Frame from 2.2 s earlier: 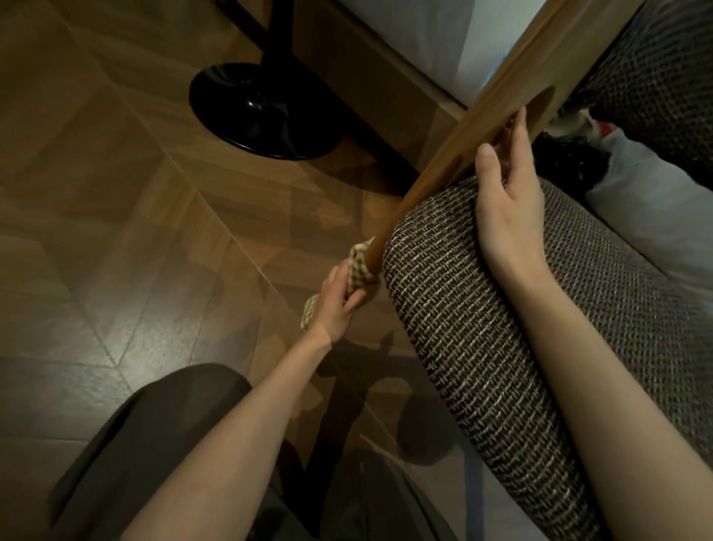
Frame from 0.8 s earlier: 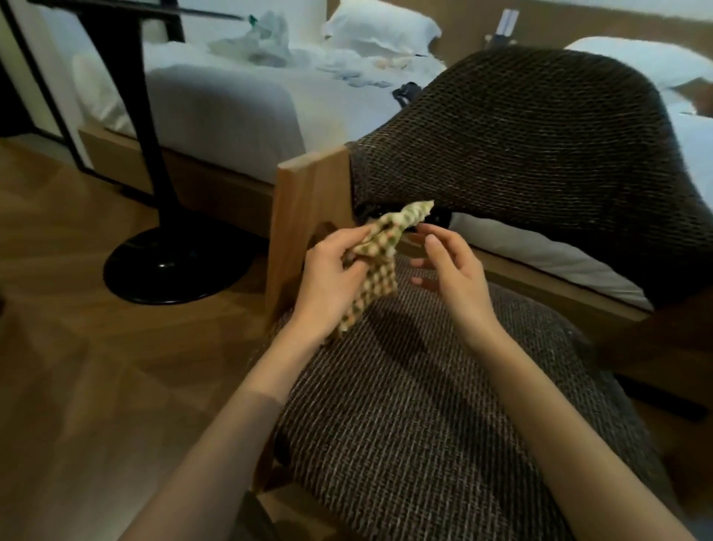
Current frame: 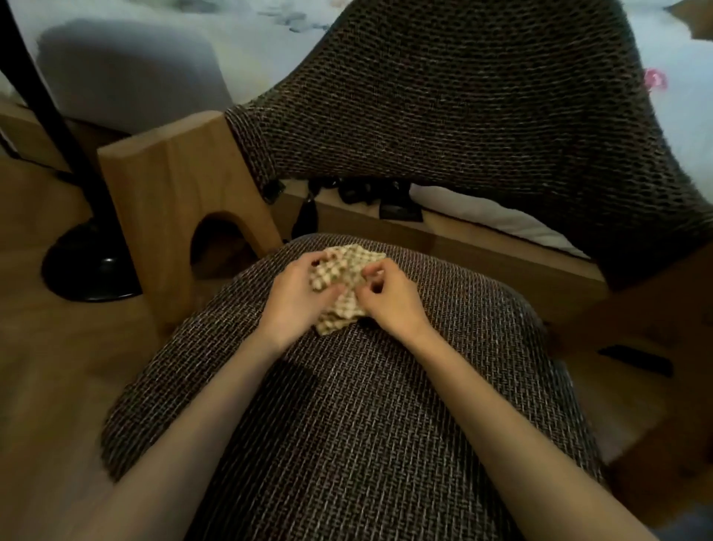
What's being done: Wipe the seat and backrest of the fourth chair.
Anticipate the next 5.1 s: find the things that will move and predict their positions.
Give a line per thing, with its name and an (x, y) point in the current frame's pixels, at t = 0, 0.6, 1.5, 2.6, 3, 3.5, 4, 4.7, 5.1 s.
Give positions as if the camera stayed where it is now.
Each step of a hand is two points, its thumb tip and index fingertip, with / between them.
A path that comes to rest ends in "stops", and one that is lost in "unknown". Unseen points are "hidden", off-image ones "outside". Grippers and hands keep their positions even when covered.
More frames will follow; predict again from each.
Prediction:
checkered cloth: (345, 284) (342, 284) (329, 238) outside outside outside outside outside (564, 20)
left hand: (347, 284)/(324, 248) (312, 282)/(313, 272) (270, 227)/(280, 234) outside outside outside outside outside (633, 3)/(630, 16)
right hand: (356, 281)/(360, 271) (371, 285)/(371, 282) (401, 220)/(391, 215) outside outside outside outside outside (652, 25)/(650, 44)

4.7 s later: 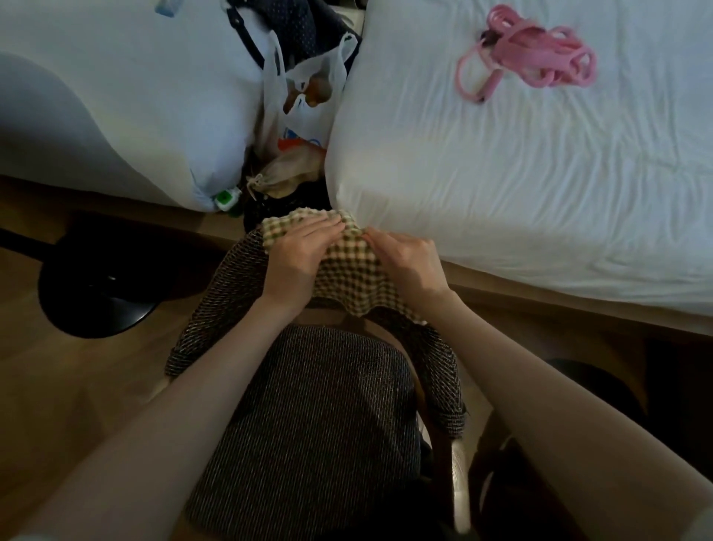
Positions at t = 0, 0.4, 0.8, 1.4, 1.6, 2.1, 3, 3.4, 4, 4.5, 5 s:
checkered cloth: (348, 265) (388, 282) (442, 351) (440, 372) (445, 408) (449, 371) (288, 281) (280, 278) (359, 282) (315, 279) (356, 304)
left hand: (332, 240)/(339, 224) (430, 284)/(433, 281) (448, 348)/(465, 326) (445, 377)/(461, 358) (462, 413)/(473, 402) (433, 359)/(429, 348) (278, 263)/(266, 254) (273, 257)/(262, 255) (355, 268)/(346, 257) (295, 268)/(283, 259) (336, 297)/(323, 285)
right hand: (368, 244)/(368, 234) (444, 295)/(445, 301) (485, 363)/(479, 364) (470, 401)/(471, 400) (476, 445)/(478, 445) (469, 385)/(472, 375) (354, 251)/(346, 222) (353, 247)/(347, 221) (394, 240)/(385, 218) (403, 251)/(388, 238) (411, 258)/(395, 240)

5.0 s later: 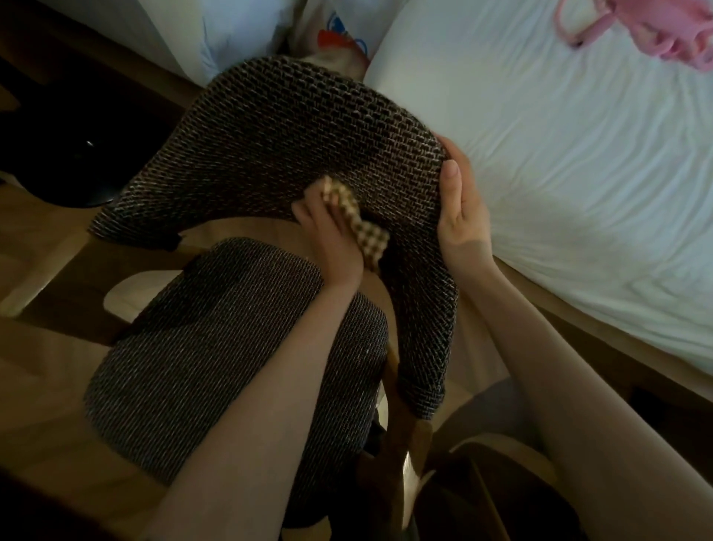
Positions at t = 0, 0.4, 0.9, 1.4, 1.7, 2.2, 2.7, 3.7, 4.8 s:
checkered cloth: (354, 223) (392, 286) (403, 311) (420, 318) (399, 217) (376, 257) (355, 256) (315, 205) (225, 178)
left hand: (332, 204)/(320, 186) (403, 268)/(403, 246) (405, 291)/(410, 272) (417, 283)/(417, 266) (392, 179)/(384, 162) (365, 242)/(356, 226) (340, 235)/(338, 222) (303, 181)/(296, 163) (224, 195)/(224, 157)
right hand: (450, 165)/(434, 141) (457, 175)/(441, 149) (464, 262)/(459, 232) (460, 256)/(461, 225) (462, 177)/(455, 142) (439, 184)/(442, 140) (435, 186)/(441, 142) (383, 161)/(425, 116) (279, 136)/(330, 67)

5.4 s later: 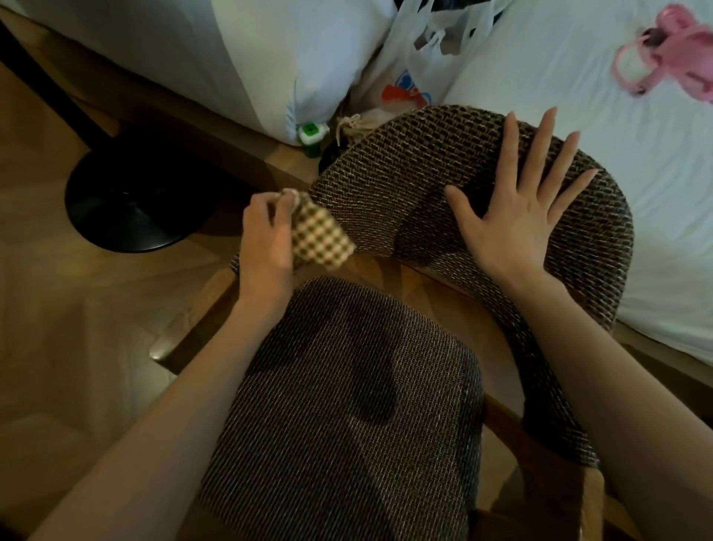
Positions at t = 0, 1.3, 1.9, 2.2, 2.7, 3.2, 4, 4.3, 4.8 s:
checkered cloth: (312, 232) outside outside outside (689, 162) (604, 190) (560, 504) (473, 488) outside
wooden armchair with woven upholstery: (390, 318) (390, 318) (390, 318) (390, 318) (390, 318) (377, 346) outside outside (177, 512)
left hand: (315, 217)/(305, 208) outside (618, 429)/(577, 376) (583, 399)/(540, 354) (701, 269)/(588, 261) (592, 250)/(555, 222) outside outside outside
right hand: (449, 181)/(516, 118) outside outside (695, 275)/(676, 293) (645, 174)/(592, 179) (564, 203)/(525, 200) outside (436, 540)/outside outside

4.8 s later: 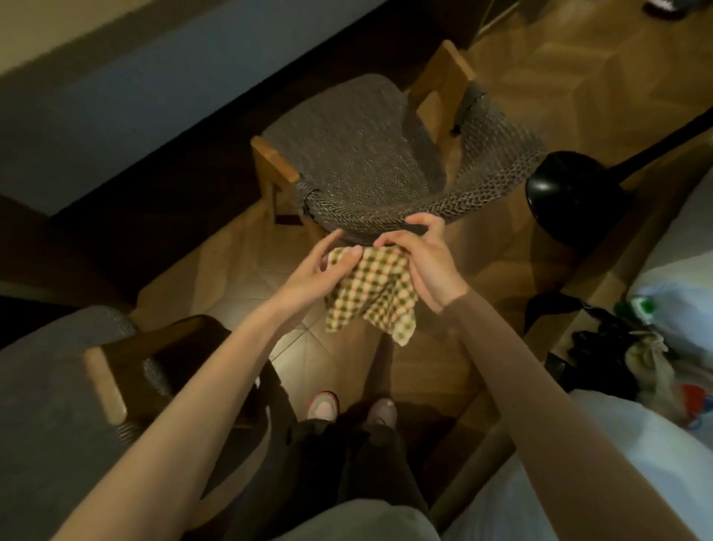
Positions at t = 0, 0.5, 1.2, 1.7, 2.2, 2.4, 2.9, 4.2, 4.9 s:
checkered cloth: (372, 290) (270, 240) (264, 188) (263, 195) (267, 239) (265, 248) (271, 247) (266, 186) (265, 190)
left hand: (363, 250)/(351, 228) (230, 221)/(237, 215) (263, 196)/(257, 170) (277, 213)/(258, 175) (265, 218)/(252, 210) (249, 219)/(246, 216) (260, 224)/(262, 223) (263, 175)/(260, 156) (276, 196)/(264, 181)
right hand: (391, 235)/(408, 220) (300, 202)/(287, 187) (268, 169)/(261, 140) (271, 173)/(263, 155) (263, 233)/(264, 222) (269, 226)/(269, 226) (275, 221)/(268, 217) (272, 208)/(268, 185) (280, 215)/(276, 198)

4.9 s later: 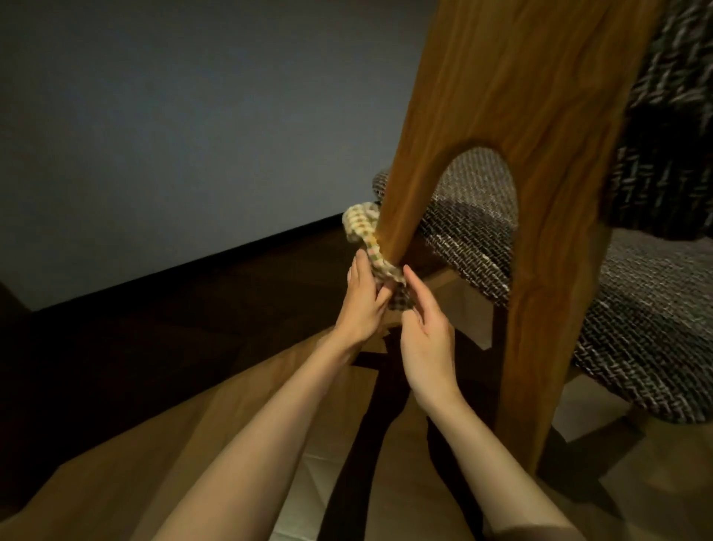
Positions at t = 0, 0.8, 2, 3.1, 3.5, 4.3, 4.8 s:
checkered cloth: (377, 254) (369, 283) (502, 311) (558, 418) (559, 402) (562, 353) (543, 402)
left hand: (392, 277)/(372, 248) (371, 297)/(366, 279) (536, 375)/(539, 329) (599, 493)/(564, 444) (592, 494)/(499, 330) (529, 344)/(513, 296) (496, 368)/(495, 339)
right hand: (404, 305)/(405, 261) (387, 355)/(380, 327) (661, 353)/(649, 307) (628, 378)/(623, 376) (619, 367)/(614, 316) (573, 361)/(605, 310) (563, 402)/(593, 381)

